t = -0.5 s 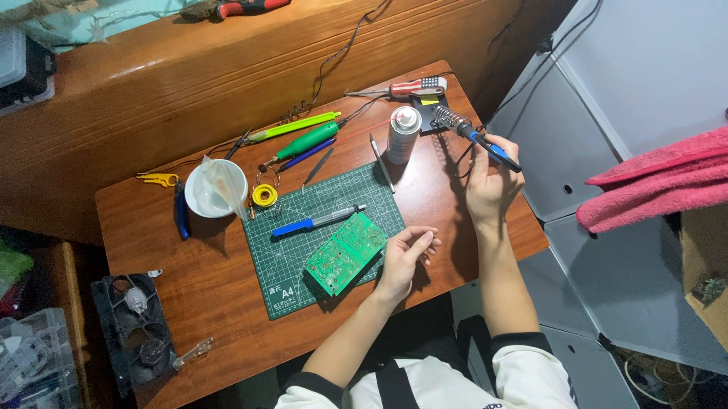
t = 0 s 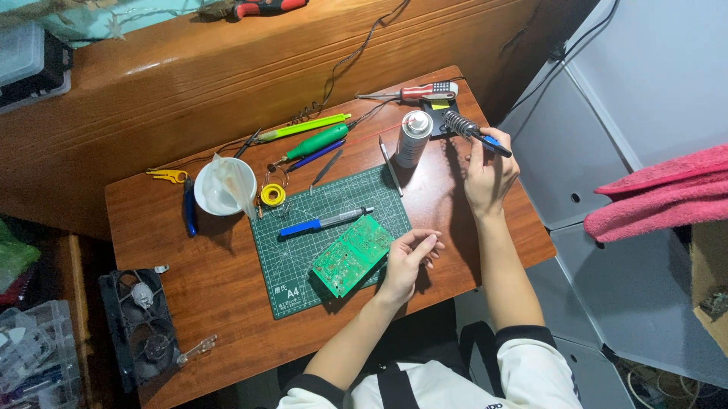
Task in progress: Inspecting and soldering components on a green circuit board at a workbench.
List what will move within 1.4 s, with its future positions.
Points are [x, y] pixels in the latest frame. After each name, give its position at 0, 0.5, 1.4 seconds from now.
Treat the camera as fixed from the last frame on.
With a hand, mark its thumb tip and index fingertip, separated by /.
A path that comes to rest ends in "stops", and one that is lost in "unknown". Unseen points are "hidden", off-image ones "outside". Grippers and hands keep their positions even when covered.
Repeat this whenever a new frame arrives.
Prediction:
right hand: [478, 135]/[483, 131] [473, 134]/[481, 132] [471, 170]/[491, 174]

